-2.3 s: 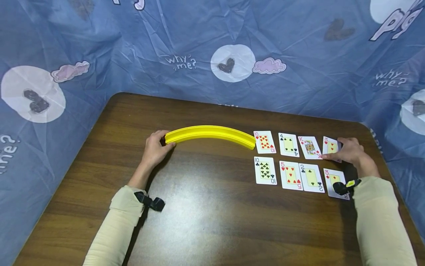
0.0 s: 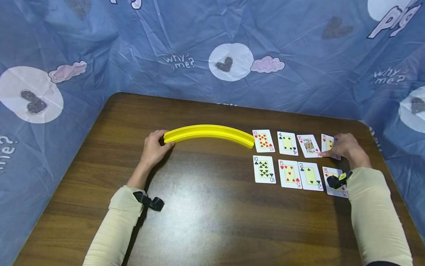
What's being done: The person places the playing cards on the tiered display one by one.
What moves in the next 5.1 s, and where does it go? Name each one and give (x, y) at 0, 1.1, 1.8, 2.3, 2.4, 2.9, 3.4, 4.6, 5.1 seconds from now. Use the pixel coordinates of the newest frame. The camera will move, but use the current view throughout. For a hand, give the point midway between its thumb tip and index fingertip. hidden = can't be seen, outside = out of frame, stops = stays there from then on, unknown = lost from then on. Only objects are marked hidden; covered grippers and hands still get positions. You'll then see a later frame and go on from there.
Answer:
three of hearts playing card: (330, 146) (334, 148) (338, 149) (343, 148) (343, 146) (329, 132) (301, 124) (242, 118) (225, 121)
right hand: (322, 146) (326, 146) (338, 143) (341, 143) (340, 141) (326, 127) (299, 119) (241, 114) (226, 116)

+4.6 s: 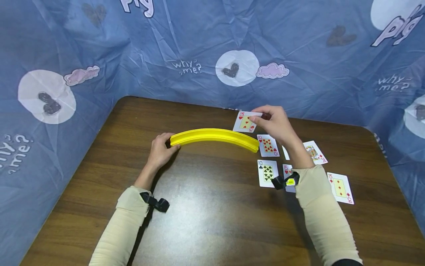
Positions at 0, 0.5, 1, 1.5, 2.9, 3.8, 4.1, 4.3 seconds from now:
three of hearts playing card: (247, 122) (231, 124) (214, 125) (197, 125) (184, 127) stops
right hand: (247, 118) (231, 120) (214, 121) (198, 120) (184, 122) (185, 123) (191, 121) (198, 119)

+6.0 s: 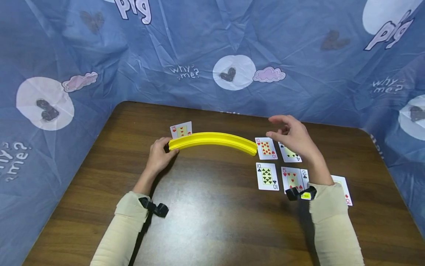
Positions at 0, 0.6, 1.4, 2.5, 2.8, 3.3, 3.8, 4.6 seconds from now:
right hand: (264, 127) (290, 134) (318, 147) (327, 172) (328, 178) (328, 182) (327, 184) (330, 186)

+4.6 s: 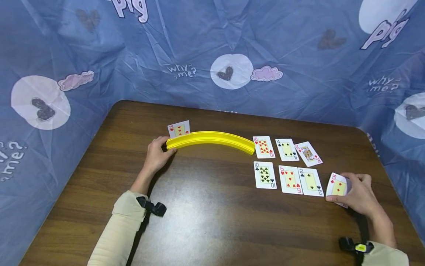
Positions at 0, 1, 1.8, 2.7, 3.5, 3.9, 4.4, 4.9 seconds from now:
three of diamonds playing card: (338, 189) (342, 190) (336, 177) (308, 151) (266, 139) (249, 135) (229, 132) (213, 132)
right hand: (326, 184) (339, 177) (338, 166) (310, 143) (270, 130) (253, 127) (234, 124) (217, 124)

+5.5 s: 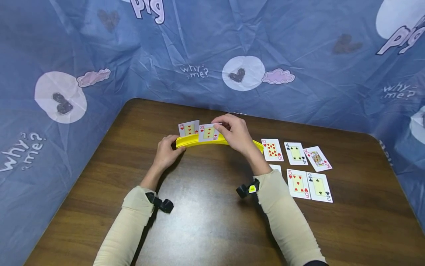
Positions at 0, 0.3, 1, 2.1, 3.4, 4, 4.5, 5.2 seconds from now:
three of diamonds playing card: (209, 133) (203, 133) (190, 136) stops
right hand: (211, 125) (204, 126) (192, 129) (191, 132) (238, 118) (265, 114) (286, 115) (307, 128)

